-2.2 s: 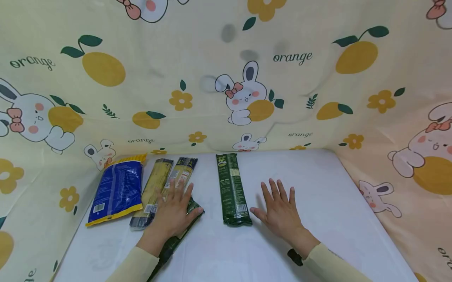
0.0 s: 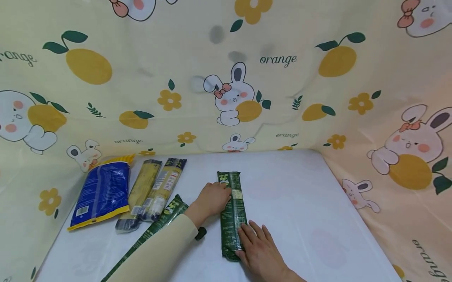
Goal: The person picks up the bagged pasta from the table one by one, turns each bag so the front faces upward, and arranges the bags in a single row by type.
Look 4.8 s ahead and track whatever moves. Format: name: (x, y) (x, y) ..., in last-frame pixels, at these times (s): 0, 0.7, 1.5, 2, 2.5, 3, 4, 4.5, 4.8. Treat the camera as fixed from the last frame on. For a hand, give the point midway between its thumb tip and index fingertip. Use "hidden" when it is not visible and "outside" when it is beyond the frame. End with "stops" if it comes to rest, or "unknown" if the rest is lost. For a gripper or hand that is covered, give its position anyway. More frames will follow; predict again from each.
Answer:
green spaghetti bag with red label: (232, 214) (233, 216) (229, 210) (228, 209) (254, 190) (248, 199) (236, 206) (232, 209) (226, 216)
left hand: (235, 195) (241, 175) (232, 164) (231, 158) (236, 149) (232, 158) (224, 161) (219, 167) (215, 176)
right hand: (241, 240) (241, 242) (253, 246) (250, 244) (279, 228) (269, 238) (242, 247) (234, 249) (235, 237)

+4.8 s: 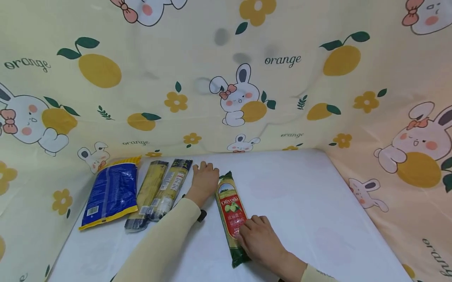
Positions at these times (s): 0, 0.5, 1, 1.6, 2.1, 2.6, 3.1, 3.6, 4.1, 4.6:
green spaghetti bag with red label: (232, 215) (233, 216) (237, 212) (247, 204) (278, 192) (297, 188) (305, 188) (313, 186) (318, 186) (318, 186)
green spaghetti bag with red label: (148, 242) (148, 242) (148, 242) (148, 242) (157, 244) (166, 238) (178, 231) (196, 225) (209, 222) (205, 222)
left hand: (220, 176) (242, 196) (243, 192) (194, 199) (174, 230) (188, 227) (201, 218) (214, 210) (225, 202) (221, 213)
right hand: (242, 236) (243, 229) (237, 221) (249, 213) (281, 200) (302, 198) (314, 197) (323, 196) stops

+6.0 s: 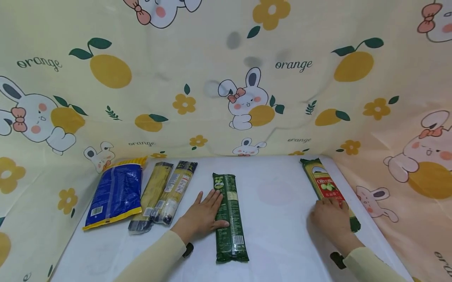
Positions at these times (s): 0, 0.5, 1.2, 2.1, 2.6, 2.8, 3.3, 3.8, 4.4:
green spaghetti bag with red label: (229, 215) (228, 216) (229, 217) (230, 218) (231, 212) (238, 203) (245, 201) (242, 202) (234, 204)
left hand: (230, 208) (229, 207) (233, 180) (235, 174) (238, 165) (238, 156) (245, 156) (240, 157) (231, 159)
right hand: (318, 209) (250, 239) (248, 253) (247, 256) (247, 251) (257, 243) (261, 244) (252, 245) (250, 236)

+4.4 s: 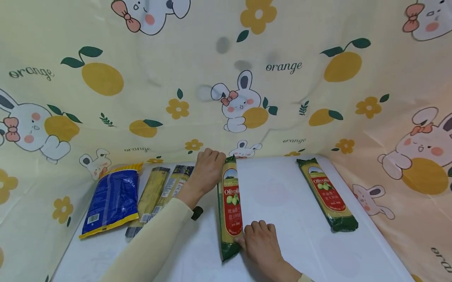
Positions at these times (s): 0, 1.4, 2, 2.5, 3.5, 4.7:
green spaghetti bag with red label: (230, 207) (235, 215) (236, 214) (241, 209) (279, 198) (289, 198)
left hand: (227, 161) (225, 181) unknown
right hand: (247, 238) (254, 239) (236, 227) (242, 223) (282, 210) (292, 207)

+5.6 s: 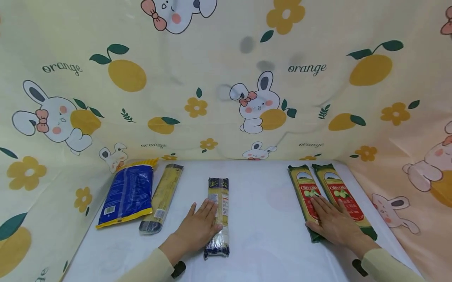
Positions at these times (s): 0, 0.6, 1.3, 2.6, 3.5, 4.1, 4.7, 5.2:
clear spaghetti bag with dark blue ends: (218, 216) (220, 217) (238, 221) (240, 223) (240, 215) (246, 201) (246, 204) (237, 207)
left hand: (223, 213) (221, 208) (240, 212) (244, 184) (240, 170) (242, 160) (244, 162) (230, 163)
right hand: (312, 211) (310, 211) (263, 233) (256, 255) (255, 258) (261, 243) (252, 247) (261, 236)

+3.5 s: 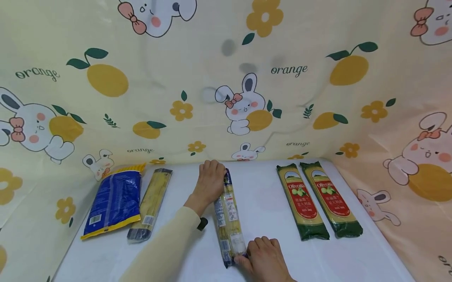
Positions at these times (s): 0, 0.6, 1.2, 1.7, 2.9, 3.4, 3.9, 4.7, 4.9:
clear spaghetti bag with dark blue ends: (229, 217) (234, 203) (234, 206) (226, 209) (225, 209) (225, 209) (225, 210) (240, 209) (243, 209)
left hand: (228, 171) (229, 161) (232, 163) (218, 165) (217, 169) (217, 168) (217, 169) (233, 167) (236, 167)
right hand: (246, 259) (251, 244) (242, 248) (251, 237) (244, 246) (243, 245) (247, 248) (263, 245) (263, 244)

